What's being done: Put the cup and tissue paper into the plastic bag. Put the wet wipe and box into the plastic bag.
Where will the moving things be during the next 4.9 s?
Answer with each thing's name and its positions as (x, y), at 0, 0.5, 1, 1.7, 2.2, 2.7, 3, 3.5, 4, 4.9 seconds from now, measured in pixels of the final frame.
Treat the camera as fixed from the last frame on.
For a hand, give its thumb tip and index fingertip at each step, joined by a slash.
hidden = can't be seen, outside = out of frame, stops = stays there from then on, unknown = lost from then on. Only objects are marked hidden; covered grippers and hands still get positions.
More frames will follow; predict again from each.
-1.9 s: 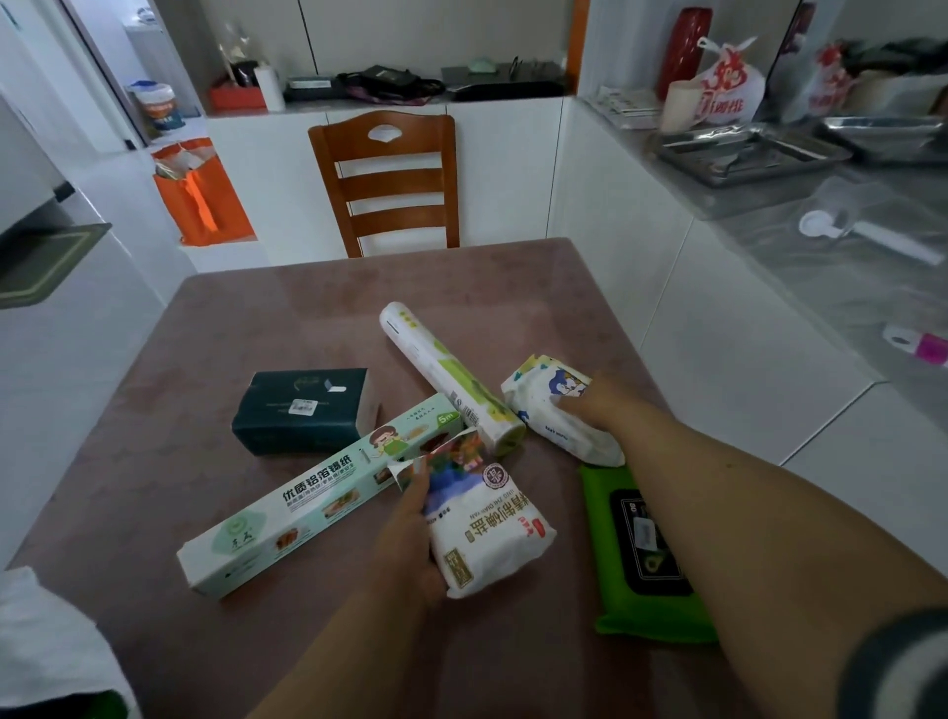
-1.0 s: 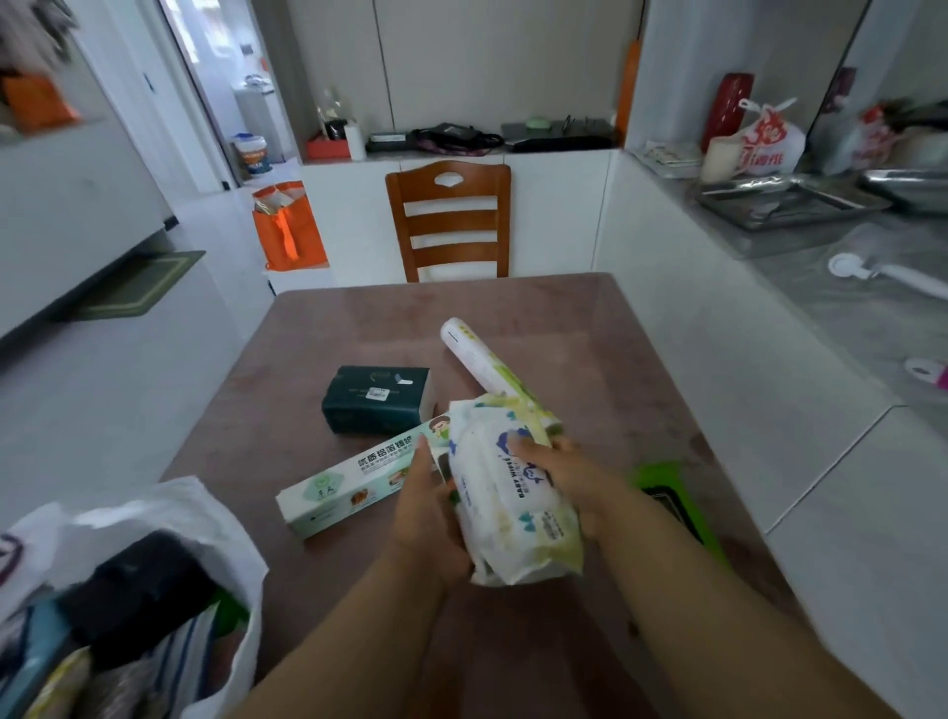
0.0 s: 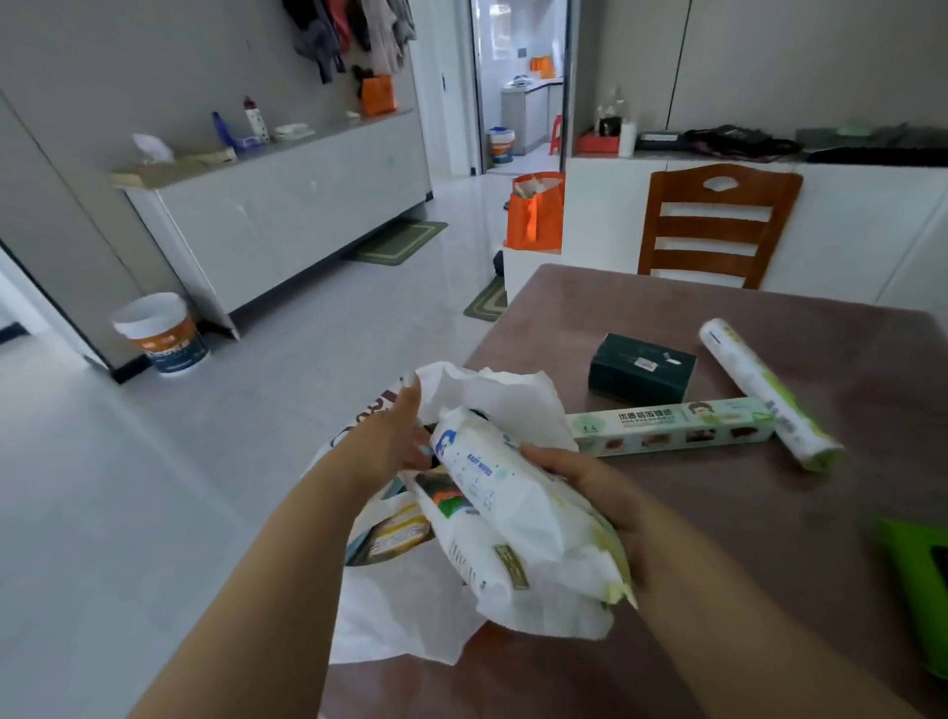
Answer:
white printed packet: (489, 560) (454, 511) (477, 502) stops
yellow and white baby wipes pack: (530, 501) (474, 453) (495, 461) (522, 458) stops
bright green wet wipe pack: (921, 586) (921, 586) (921, 586) (921, 586) outside (846, 513) (697, 441) (536, 440) (501, 453) hidden
white plastic shopping bag: (430, 534) (421, 524) (439, 544) (449, 499) (449, 499) (449, 499) (449, 499) (442, 543) (442, 553) (463, 546)
left hand: (411, 372)/(440, 448) (398, 374)/(408, 500) (424, 309)/(474, 393) (679, 337)/(706, 411) (923, 492)/(923, 543) (846, 448)/(860, 484) (647, 379)/(637, 431) (467, 406)/(487, 441) (381, 382)/(422, 386) (466, 370)/(483, 423)
right hand: (513, 458)/(489, 467) (485, 437)/(475, 452) (525, 437)/(518, 454) (722, 428)/(710, 435) outside (849, 491)/(836, 489) (708, 423)/(698, 416) (534, 423)/(533, 426) (497, 431)/(490, 446) (577, 374)/(575, 355)

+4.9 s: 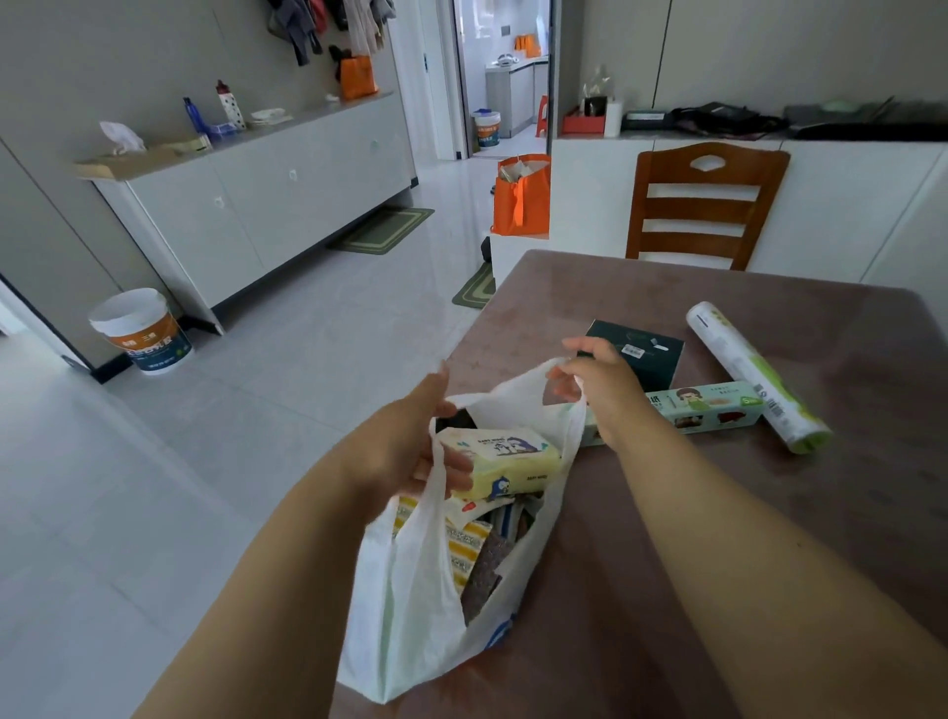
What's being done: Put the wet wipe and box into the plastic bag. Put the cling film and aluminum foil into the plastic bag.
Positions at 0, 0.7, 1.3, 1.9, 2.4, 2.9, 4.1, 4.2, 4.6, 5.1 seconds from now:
dark green tissue pack: (640, 353) (640, 353) (623, 346) (569, 384) (456, 525) (371, 484) hidden hidden hidden hidden
mint green aluminum foil box: (681, 409) (681, 409) (681, 409) (681, 409) (681, 409) (681, 409) (672, 399) (674, 402) (665, 375) (752, 336)
white and green cling film roll: (755, 375) (755, 375) (755, 375) (755, 375) (755, 375) (755, 375) (753, 359) (749, 364) (774, 371) (791, 323)
white plastic shopping bag: (452, 541) (473, 515) (473, 515) (473, 515) (401, 570) (403, 562) (564, 484) stops
left hand: (444, 365)/(465, 419) (598, 257)/(571, 316) (609, 274)/(590, 323) (490, 348)/(490, 424) (337, 355)/(392, 456) (291, 362)/(363, 451) (689, 389)/(666, 371) (687, 408)/(666, 380) (663, 388)/(647, 369) (719, 307)/(738, 332)
right hand: (563, 365)/(560, 345) (645, 360)/(668, 355) (629, 376)/(650, 328) (582, 402)/(594, 349) (476, 540)/(453, 463) (360, 525)/(382, 432) (769, 358)/(781, 355) (761, 365)/(781, 362) (769, 366)/(776, 379) (813, 296)/(749, 317)

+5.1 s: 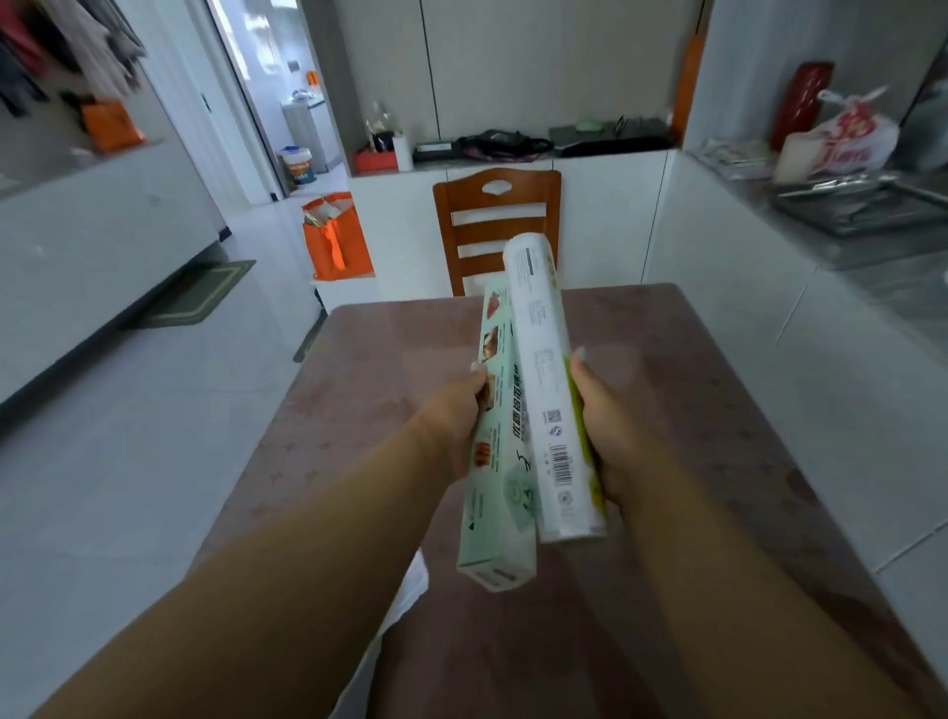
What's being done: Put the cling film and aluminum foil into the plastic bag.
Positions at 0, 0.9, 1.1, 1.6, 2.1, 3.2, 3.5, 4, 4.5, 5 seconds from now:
mint green aluminum foil box: (499, 437) outside outside (641, 642) (610, 687) (610, 687) (610, 687) (610, 687) (608, 550) (625, 559)
white and green cling film roll: (552, 385) (453, 578) (520, 563) (582, 637) (585, 651) (585, 651) (585, 651) (585, 651) (604, 652) (624, 643)
white plastic shopping bag: (393, 615) (393, 615) (393, 615) (393, 615) outside (243, 598) (342, 529) (373, 521) (379, 527) (382, 535)
left hand: (489, 374)/(511, 401) (237, 545)/(265, 581) (238, 563)/(262, 584) (330, 545)/(356, 577) (5, 700)/outside outside (90, 287)/(201, 364) (168, 262)/(265, 354) (190, 329)/(261, 385) (182, 394)/(220, 422)
right hand: (565, 354)/(515, 385) (421, 535)/(409, 561) (468, 542)/(500, 523) (516, 554)/(597, 490) (331, 555)/(315, 547) (344, 320)/(354, 260) (415, 333)/(432, 300) (435, 323)/(449, 286) (546, 575)/(615, 517) (563, 602)/(624, 496)

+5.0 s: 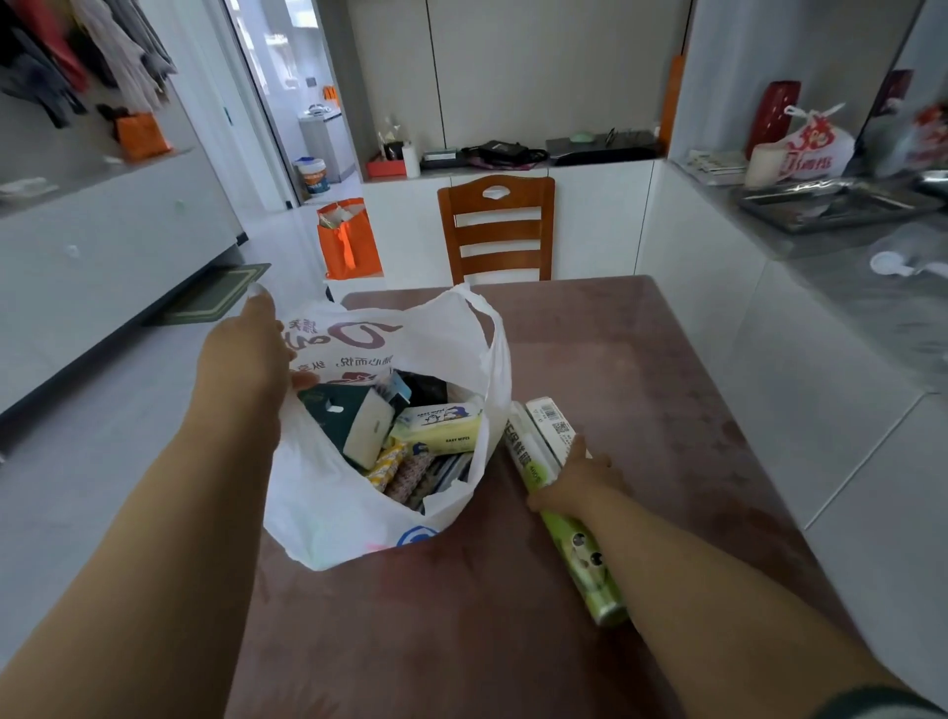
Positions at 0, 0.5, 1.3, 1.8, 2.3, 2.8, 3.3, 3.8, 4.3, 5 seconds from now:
mint green aluminum foil box: (570, 460) (526, 453) (317, 415) (307, 393) stops
white and green cling film roll: (563, 511) (589, 366) (337, 370) (426, 346) (414, 336) (412, 333) (419, 337) (274, 372) (303, 369) (303, 369)
white plastic shopping bag: (385, 442) (356, 448) (186, 473) (241, 425) (265, 387) (242, 390) (268, 388) (248, 411) (305, 440) (323, 433)
left hand: (258, 298)/(278, 324) (231, 285)/(287, 304) (124, 292)/(233, 313) (126, 279)/(224, 301) (154, 277)/(246, 298) (139, 284)/(239, 303) (191, 271)/(272, 300) (160, 288)/(248, 316) (209, 281)/(271, 321) (228, 295)/(283, 325)
right hand: (527, 504)/(583, 431) (587, 306)/(569, 338) (375, 364)/(396, 379) (489, 339)/(492, 344) (371, 342)/(393, 361) (345, 335)/(396, 361) (338, 331)/(373, 363) (301, 307)/(302, 362) (404, 310)/(444, 317) (455, 317)/(465, 310)

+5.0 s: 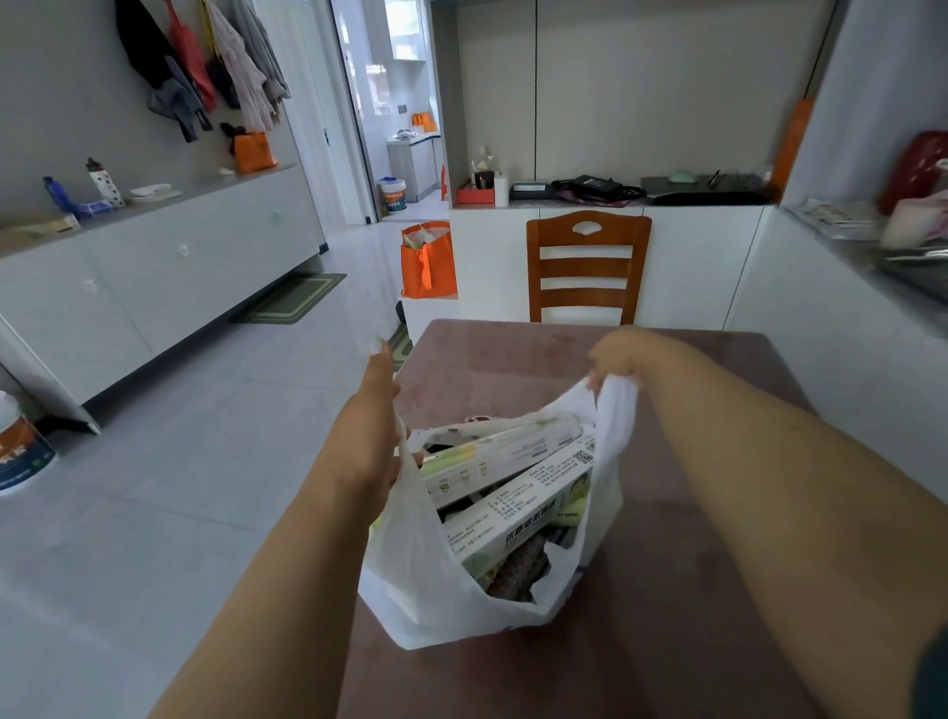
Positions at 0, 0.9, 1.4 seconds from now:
white plastic shopping bag: (489, 526) (626, 398) (640, 458)
left hand: (382, 344)/(418, 373) (492, 98)/(507, 169) (587, 245)/(582, 274)
right hand: (580, 374)/(586, 365) (805, 159)/(796, 154) (745, 276)/(755, 284)

